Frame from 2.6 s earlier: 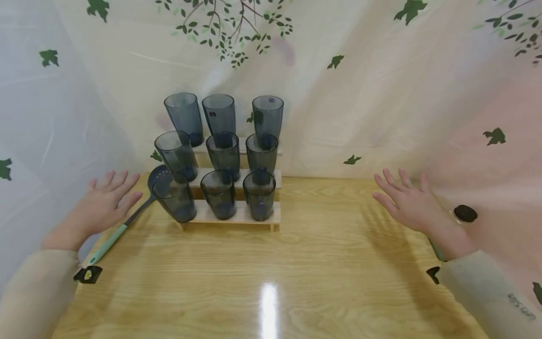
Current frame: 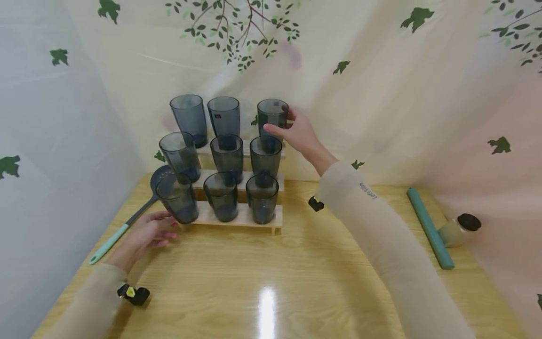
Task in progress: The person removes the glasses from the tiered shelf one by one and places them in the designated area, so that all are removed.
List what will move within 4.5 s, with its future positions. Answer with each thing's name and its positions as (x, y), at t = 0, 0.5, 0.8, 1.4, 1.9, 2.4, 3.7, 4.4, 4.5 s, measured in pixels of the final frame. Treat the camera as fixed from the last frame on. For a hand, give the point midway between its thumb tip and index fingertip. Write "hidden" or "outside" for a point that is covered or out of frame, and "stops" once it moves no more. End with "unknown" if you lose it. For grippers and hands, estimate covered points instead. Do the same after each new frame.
smoky blue drinking glass: (272, 120) (270, 120) (270, 120) (286, 120) (316, 141) (317, 171) (311, 184) stops
right hand: (273, 117) (270, 117) (271, 117) (287, 113) (318, 134) (319, 165) (314, 177) (317, 180) (316, 181)

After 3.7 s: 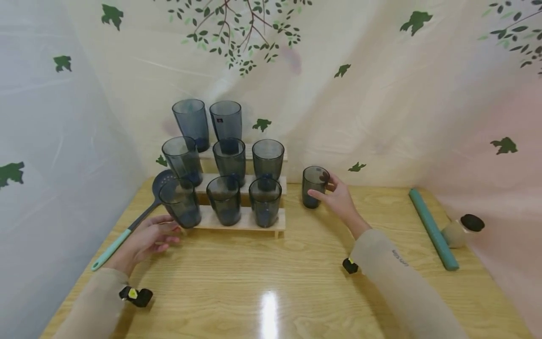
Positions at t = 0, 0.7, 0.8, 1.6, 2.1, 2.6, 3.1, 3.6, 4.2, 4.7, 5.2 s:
smoky blue drinking glass: (227, 122) (227, 122) (227, 122) (227, 122) (227, 122) (227, 122) (227, 122) (227, 123) (227, 123) (231, 121) (258, 110)
right hand: (316, 180) (319, 183) (318, 184) (319, 180) (309, 135) (259, 114) (232, 112) (229, 114) (228, 114) (232, 109) (259, 99)

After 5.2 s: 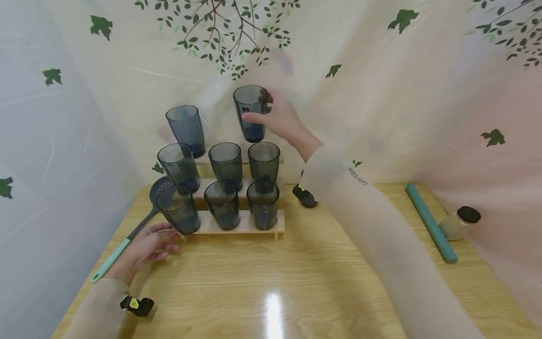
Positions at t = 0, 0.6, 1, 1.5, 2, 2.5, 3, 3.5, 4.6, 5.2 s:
smoky blue drinking glass: (252, 113) (298, 119) (331, 133) (358, 165) (352, 180) (348, 186) (348, 188) (347, 189) (347, 184) (347, 184)
right hand: (252, 102) (299, 109) (332, 126) (362, 156) (356, 171) (353, 176) (353, 179) (353, 180) (350, 155) (265, 123)

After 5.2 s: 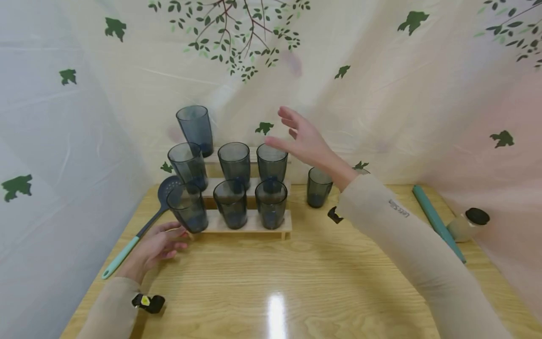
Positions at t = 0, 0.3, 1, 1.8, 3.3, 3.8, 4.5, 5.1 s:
smoky blue drinking glass: (196, 130) (196, 130) (196, 130) (197, 130) (237, 111) (291, 111) (381, 127) (394, 162)
right hand: (274, 123) (240, 116) (207, 110) (199, 121) (239, 101) (296, 102) (389, 120) (402, 158)

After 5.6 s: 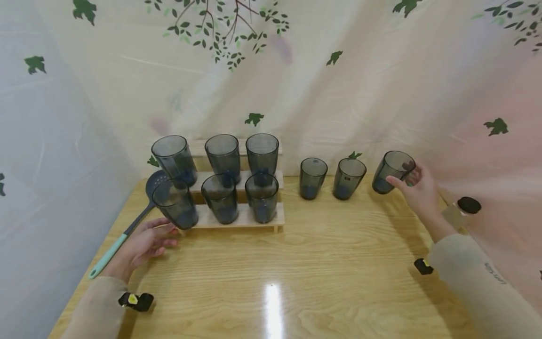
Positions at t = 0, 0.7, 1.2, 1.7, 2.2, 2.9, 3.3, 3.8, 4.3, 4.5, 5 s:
smoky blue drinking glass: (392, 172) (384, 183) (383, 182) (383, 183) (384, 183) (384, 189) stops
right hand: (397, 170) (391, 177) (389, 177) (390, 179) (393, 175) (361, 143) (321, 145) (275, 145) (265, 148) stops

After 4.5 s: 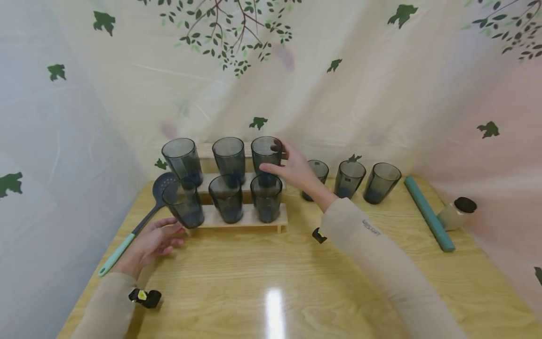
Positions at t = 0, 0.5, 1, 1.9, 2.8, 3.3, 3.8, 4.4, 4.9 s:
smoky blue drinking glass: (266, 159) (266, 158) (265, 159) (269, 156) (325, 171) (323, 192) (321, 202) stops
right hand: (268, 151) (267, 153) (267, 152) (270, 148) (330, 162) (326, 184) (325, 195) stops

